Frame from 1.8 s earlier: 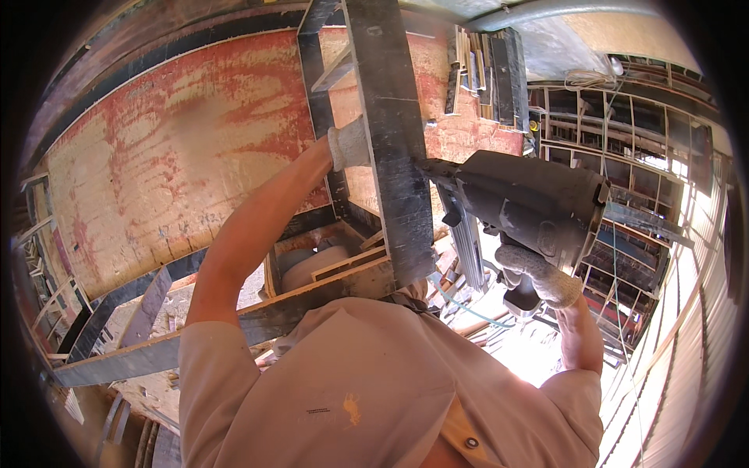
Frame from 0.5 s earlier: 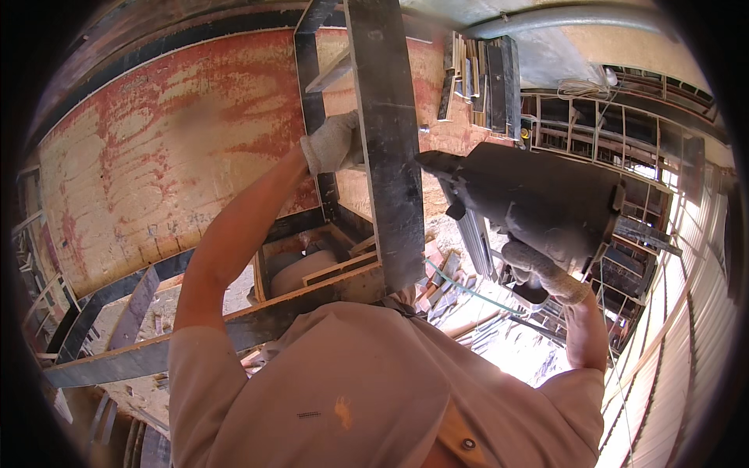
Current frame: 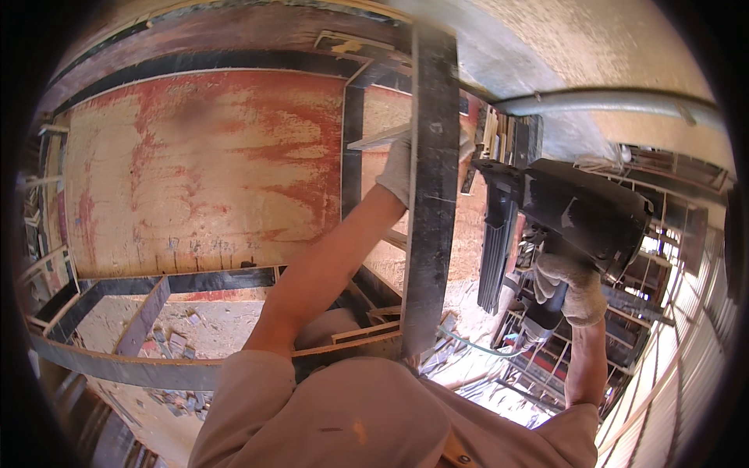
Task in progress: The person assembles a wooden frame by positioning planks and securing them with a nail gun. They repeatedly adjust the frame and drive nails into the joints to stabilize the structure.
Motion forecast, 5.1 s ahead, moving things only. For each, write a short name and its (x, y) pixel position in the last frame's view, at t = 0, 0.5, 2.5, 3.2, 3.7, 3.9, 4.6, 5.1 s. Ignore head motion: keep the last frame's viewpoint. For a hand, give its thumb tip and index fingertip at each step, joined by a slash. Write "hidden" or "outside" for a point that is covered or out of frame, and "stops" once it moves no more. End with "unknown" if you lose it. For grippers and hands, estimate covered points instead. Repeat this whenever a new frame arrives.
black pneumatic nail gun: (568, 216) (562, 164) (546, 330) (488, 378) (501, 383) (492, 383) hidden hidden
left hand: (428, 122)/(450, 124) (444, 133)/(463, 144) (361, 263)/(350, 250) (358, 320)/(331, 315) (357, 319)/(332, 313) (357, 319)/(331, 313) (360, 321)/(339, 313) (343, 313)/(351, 299)
right hand: (544, 265)/(545, 263) (549, 214)/(542, 216) (517, 357)/(518, 354) (462, 390)/(467, 375) (477, 391)/(481, 374) (469, 398)/(475, 383) unknown

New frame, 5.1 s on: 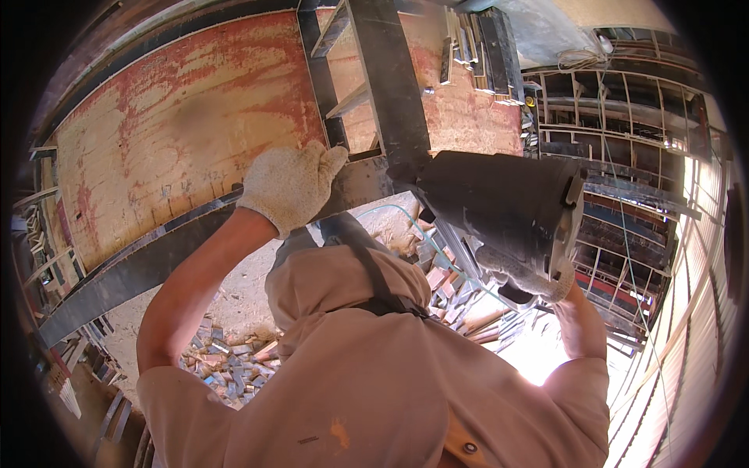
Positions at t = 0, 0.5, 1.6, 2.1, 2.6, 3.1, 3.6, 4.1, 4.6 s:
black pneumatic nail gun: hidden hidden hidden (565, 189) (535, 161) (488, 151) stops
left hand: (322, 169)/(331, 159) (324, 161)/(328, 154) (327, 159)/(327, 153) (426, 164)/(433, 134) (500, 199)/(500, 198) (497, 205)/(497, 204) (504, 213)/(501, 210) (508, 147)/(507, 149) (470, 177)/(456, 178)

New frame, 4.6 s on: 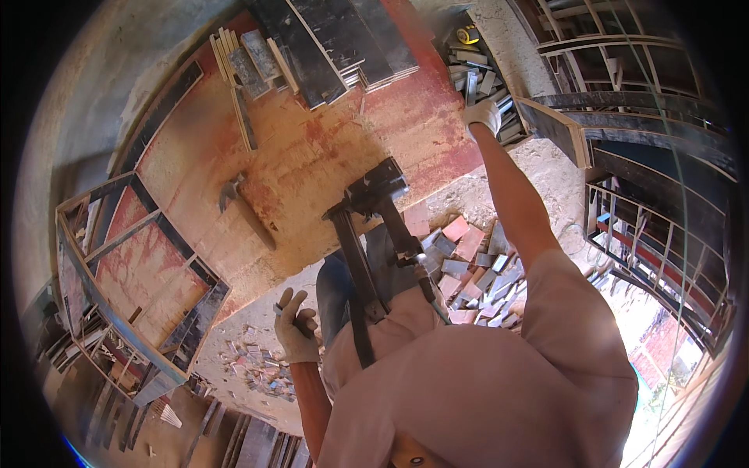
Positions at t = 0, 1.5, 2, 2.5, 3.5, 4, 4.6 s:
black pneumatic nail gun: (374, 193) (376, 189) (374, 197) (315, 271) (225, 334) (236, 319) (237, 318)
left hand: (291, 297)/(292, 289) (360, 259)/(356, 239) (377, 270)/(351, 263) (295, 331)/(274, 308) (151, 340)/(162, 344) (148, 344)/(163, 349) (148, 352)/(165, 358)
right hand: (467, 103)/(480, 108) (375, 256)/(380, 247) (382, 189)/(393, 201) (324, 287)/(332, 295) (239, 362)/(255, 365) (244, 347)/(259, 349) (241, 343)/(247, 348)

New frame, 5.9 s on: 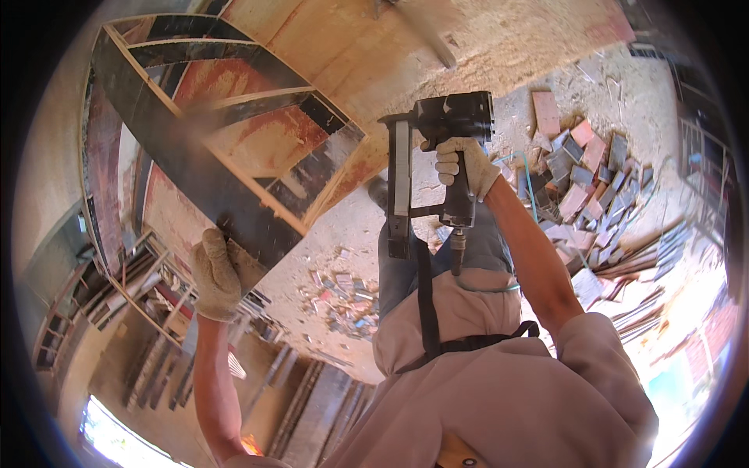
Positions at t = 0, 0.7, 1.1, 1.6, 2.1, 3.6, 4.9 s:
black pneumatic nail gun: (445, 126) (399, 191) (412, 242) (405, 286) outside (135, 268) (113, 295)
left hand: (210, 227)/(234, 250) (186, 179)/(198, 160) (219, 189)/(215, 154) (233, 179)/(236, 181) (231, 173)/(259, 168) (244, 273)/(230, 260) (267, 273)/(269, 255)
right hand: (441, 145)/(450, 149) (384, 195)/(394, 208) (387, 256)/(389, 270) (369, 298)/(356, 276) outside (143, 274)/(152, 263) (128, 297)/(122, 304)

